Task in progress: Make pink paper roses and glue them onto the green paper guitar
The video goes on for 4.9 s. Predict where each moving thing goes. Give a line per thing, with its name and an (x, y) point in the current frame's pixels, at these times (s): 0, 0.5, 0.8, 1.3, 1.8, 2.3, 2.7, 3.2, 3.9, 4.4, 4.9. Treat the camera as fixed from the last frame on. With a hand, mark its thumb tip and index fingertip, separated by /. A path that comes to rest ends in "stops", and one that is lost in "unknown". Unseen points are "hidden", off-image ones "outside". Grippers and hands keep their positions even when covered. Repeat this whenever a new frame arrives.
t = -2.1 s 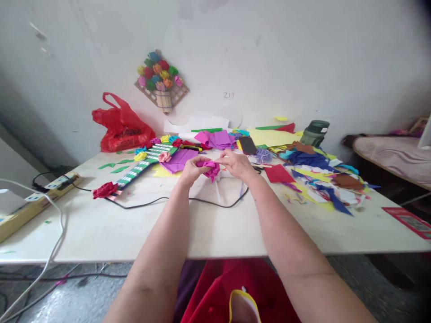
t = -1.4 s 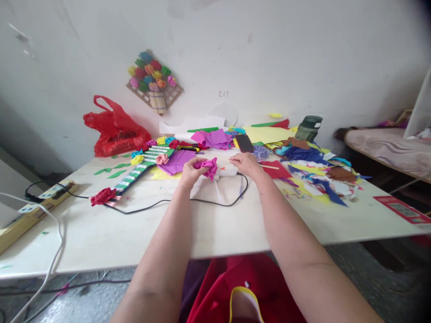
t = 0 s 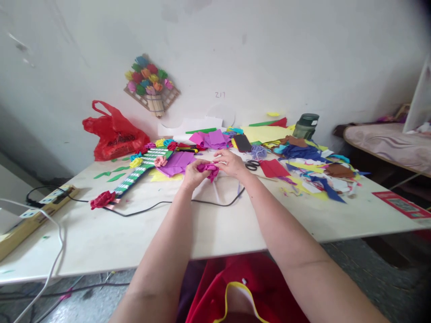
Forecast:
pink paper rose: (209, 170) (211, 171) (212, 170) (212, 170) (200, 163) (199, 163) (202, 164) (200, 163) (200, 166) stops
white hot glue gun: (214, 180) (214, 180) (214, 180) (214, 180) (214, 180) (214, 180) (215, 170) (230, 149) (220, 157) stops
left hand: (212, 170)/(210, 164) (215, 170)/(211, 164) (214, 170)/(211, 161) (215, 169)/(211, 164) (202, 163)/(198, 159) (201, 163)/(198, 158) (204, 164)/(199, 159) (203, 166)/(199, 159) (202, 168)/(201, 160) stops
right hand: (215, 164)/(212, 163) (216, 162)/(212, 164) (216, 162)/(213, 164) (216, 162)/(213, 164) (226, 172)/(220, 165) (223, 177)/(218, 169) (225, 172)/(222, 165) (230, 157)/(230, 154) (222, 167)/(222, 161) stops

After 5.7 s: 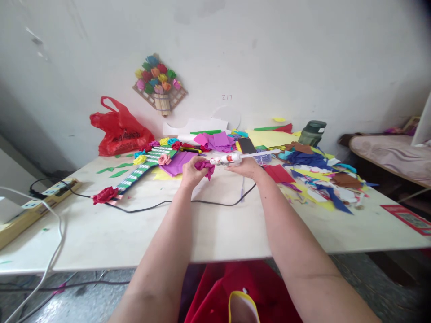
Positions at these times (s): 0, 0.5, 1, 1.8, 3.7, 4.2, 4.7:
pink paper rose: (205, 167) (206, 166) (196, 159) (211, 166) stops
white hot glue gun: (227, 159) (230, 157) (234, 156) (221, 178) stops
left hand: (207, 169)/(207, 161) (207, 168)/(205, 161) (196, 158)/(190, 154) (212, 165)/(207, 159) (214, 167)/(208, 161) (212, 166)/(206, 161) (210, 166)/(204, 161)
right hand: (226, 168)/(227, 162) (227, 167)/(227, 161) (231, 164)/(233, 157) (226, 163)/(224, 164) (246, 172)/(246, 169) (242, 159)/(243, 165) (238, 160)/(239, 162)

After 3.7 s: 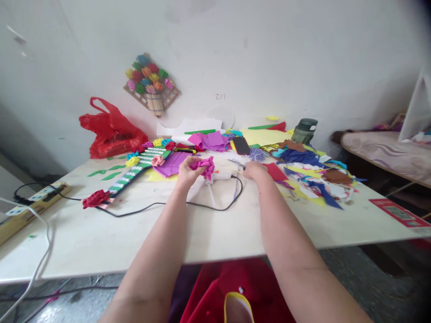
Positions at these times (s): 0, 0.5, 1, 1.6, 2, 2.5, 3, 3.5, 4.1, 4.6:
thin wooden stick: hidden (231, 161) (224, 159) (221, 160) (220, 162) (220, 163) (220, 162) (220, 163) stops
right hand: (240, 171)/(240, 168) (235, 158)/(237, 164) (230, 159)/(232, 161) (228, 160)/(230, 162) (226, 161)/(228, 162) (226, 162)/(227, 164) stops

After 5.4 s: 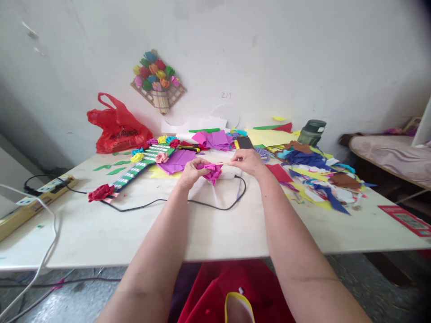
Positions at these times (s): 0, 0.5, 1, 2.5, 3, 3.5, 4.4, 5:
pink paper rose: (212, 172) (212, 172) (211, 171) (206, 162) (207, 161) (209, 161) (211, 168) (211, 169)
thin wooden stick: (223, 164) (223, 164) (224, 163) hidden hidden hidden (229, 168) (230, 170)
left hand: (213, 171)/(210, 165) (214, 171)/(210, 165) (212, 170)/(209, 163) (202, 162)/(197, 155) (204, 162)/(200, 156) (206, 163)/(201, 156) (202, 158)/(205, 165) (205, 158)/(206, 164)

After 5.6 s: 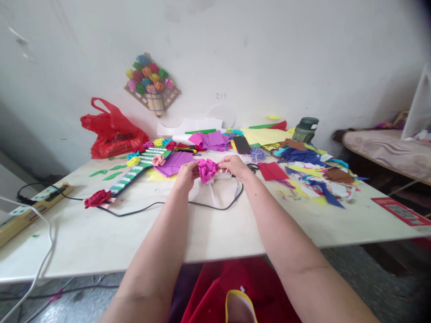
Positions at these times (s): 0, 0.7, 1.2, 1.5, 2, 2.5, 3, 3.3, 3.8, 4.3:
pink paper rose: (207, 170) (206, 168) (210, 171) (212, 173) (211, 176) (211, 179) (210, 180) (210, 181) (210, 180) (211, 178)
thin wooden stick: (227, 170) (230, 164) (232, 160) (221, 155) (220, 163) (215, 166) stops
left hand: (200, 162)/(201, 164) (199, 160)/(200, 163) (205, 162)/(205, 169) (208, 163)/(207, 171) (210, 166)/(209, 172) (210, 169)/(210, 174) (210, 169)/(213, 173) (210, 170)/(213, 173) (209, 169)/(213, 171) (206, 167)/(208, 170)
right hand: (219, 166)/(218, 167) (237, 175)/(238, 170) (237, 160)/(235, 163) (227, 158)/(226, 164) (222, 160)/(222, 166) (218, 166)/(216, 168) (217, 170)/(210, 167) (217, 170)/(210, 167) (216, 170)/(209, 167) (215, 169)/(207, 166)

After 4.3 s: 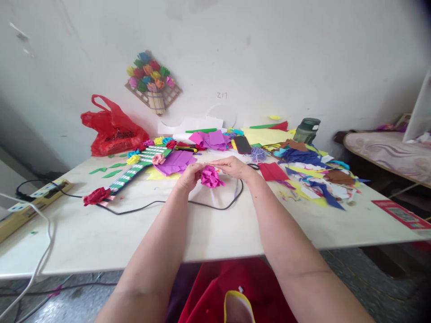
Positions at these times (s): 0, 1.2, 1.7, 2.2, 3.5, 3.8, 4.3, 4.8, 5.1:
right hand: (215, 169)/(207, 166) (215, 168)/(208, 167) (212, 166)/(215, 173) (211, 167)/(211, 170) (217, 169)/(213, 169) (217, 171)/(212, 170) (219, 171)/(212, 169) stops

